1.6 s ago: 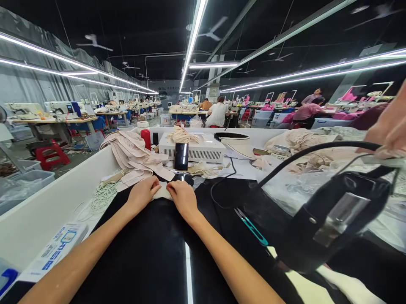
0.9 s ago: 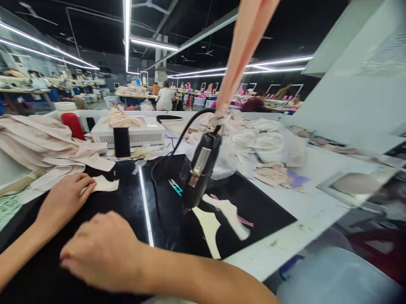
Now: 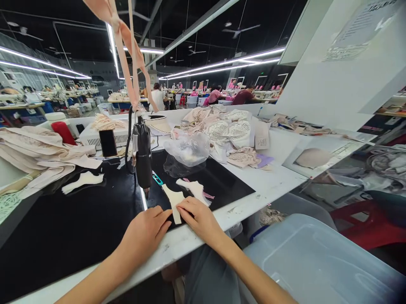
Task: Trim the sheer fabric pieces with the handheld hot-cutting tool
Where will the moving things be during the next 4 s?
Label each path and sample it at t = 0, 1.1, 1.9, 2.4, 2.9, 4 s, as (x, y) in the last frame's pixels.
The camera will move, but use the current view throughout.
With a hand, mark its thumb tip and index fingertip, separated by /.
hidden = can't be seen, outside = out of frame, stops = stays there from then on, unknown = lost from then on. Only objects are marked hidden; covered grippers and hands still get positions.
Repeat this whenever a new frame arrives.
sheer fabric piece: hidden (178, 212) (173, 184) (168, 237) (134, 232) (115, 238)
left hand: (166, 221)/(172, 215) (172, 225)/(176, 213) (170, 218)/(176, 215) (163, 217)/(161, 221) (128, 220)/(126, 226) (108, 211)/(110, 222)
right hand: (179, 207)/(174, 213) (180, 205)/(180, 216) (194, 160)/(181, 170) (166, 212)/(162, 216) (149, 228)/(150, 229) (124, 225)/(122, 229)

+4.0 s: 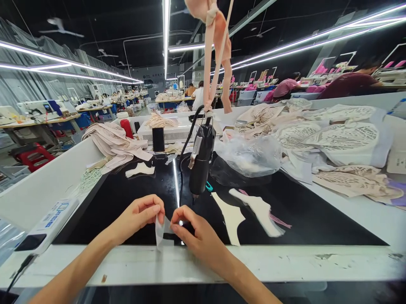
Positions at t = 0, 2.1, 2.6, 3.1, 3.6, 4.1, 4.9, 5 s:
sheer fabric piece: (164, 231) (166, 210) stops
sheer fabric piece: hidden (255, 210) (256, 210) (275, 205) (275, 204) (271, 205) (178, 233) (166, 231)
right hand: (174, 222)/(172, 226) (256, 200)/(248, 207) (251, 197)/(252, 197) (271, 193)/(271, 190) (266, 190)/(265, 194) (268, 186)/(264, 194) (164, 210)/(164, 221) (158, 213)/(157, 222)

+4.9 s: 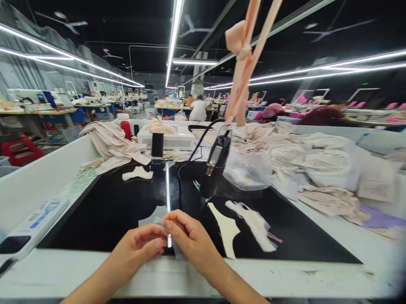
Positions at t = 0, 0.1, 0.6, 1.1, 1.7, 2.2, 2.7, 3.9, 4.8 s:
sheer fabric piece: (176, 242) (164, 239) (156, 235) (158, 236) (161, 231) (158, 233) (149, 243) (164, 214) (163, 219)
left hand: (166, 241)/(169, 241) (162, 235)/(163, 239) (149, 223)/(140, 239) (142, 223)/(134, 238) (142, 221)/(134, 236) (139, 219)/(135, 231) (136, 234)/(137, 245) (160, 212)/(159, 213) (158, 217)/(154, 225)
right hand: (164, 218)/(162, 229) (158, 220)/(154, 230) (167, 230)/(169, 238) (172, 238)/(178, 243) (184, 231)/(193, 243) (176, 243)/(187, 253) (173, 226)/(162, 236) (174, 214)/(167, 216) (178, 219)/(169, 218)

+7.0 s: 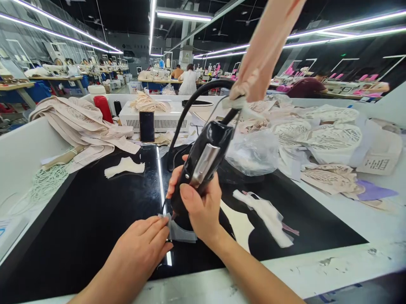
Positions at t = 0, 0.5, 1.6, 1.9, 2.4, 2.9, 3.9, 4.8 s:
black handheld hot-cutting tool: (202, 166) (197, 162) (194, 162) (190, 163) (183, 164) (228, 172) (248, 187) (253, 184)
left hand: (173, 242)/(170, 230) (175, 243)/(171, 230) (175, 242)/(170, 229) (175, 242)/(171, 229) (173, 242)/(171, 228) (174, 249)/(175, 232) (177, 253)/(181, 234) (189, 256)/(192, 235)
right hand: (176, 181)/(187, 171) (172, 176)/(184, 170) (170, 174)/(179, 170) (168, 173)/(175, 170) (162, 173)/(170, 169) (196, 184)/(209, 170) (208, 198)/(225, 189) (214, 194)/(227, 183)

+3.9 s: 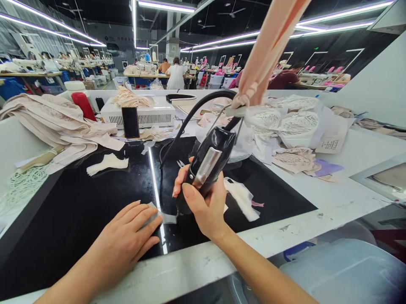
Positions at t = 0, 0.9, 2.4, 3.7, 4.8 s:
black handheld hot-cutting tool: (206, 167) (210, 164) (203, 160) (207, 164) (145, 169)
left hand: (159, 236)/(164, 220) (172, 237)/(175, 220) (169, 236)/(176, 218) (168, 234)/(176, 219) (121, 228)/(129, 221)
right hand: (178, 181)/(194, 172) (183, 177)/(196, 167) (177, 173)/(190, 168) (183, 172)/(196, 166) (114, 191)/(133, 171)

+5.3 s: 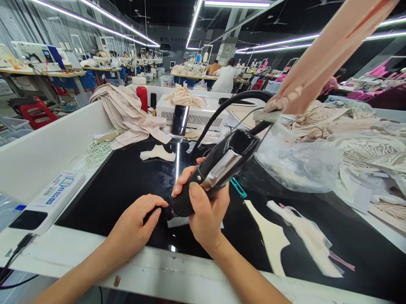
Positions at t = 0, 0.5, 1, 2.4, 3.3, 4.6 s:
black handheld hot-cutting tool: (217, 171) (215, 172) (217, 179) (243, 166) (243, 184) (257, 173)
left hand: (158, 208)/(167, 207) (158, 208)/(168, 208) (159, 213)/(170, 216) (182, 246)/(194, 208) (182, 249)/(194, 209) (172, 201)/(178, 195)
right hand: (186, 180)/(200, 170) (184, 181)/(198, 169) (187, 189)/(200, 174) (208, 174)/(220, 160) (209, 195)/(217, 172) (219, 176)/(238, 166)

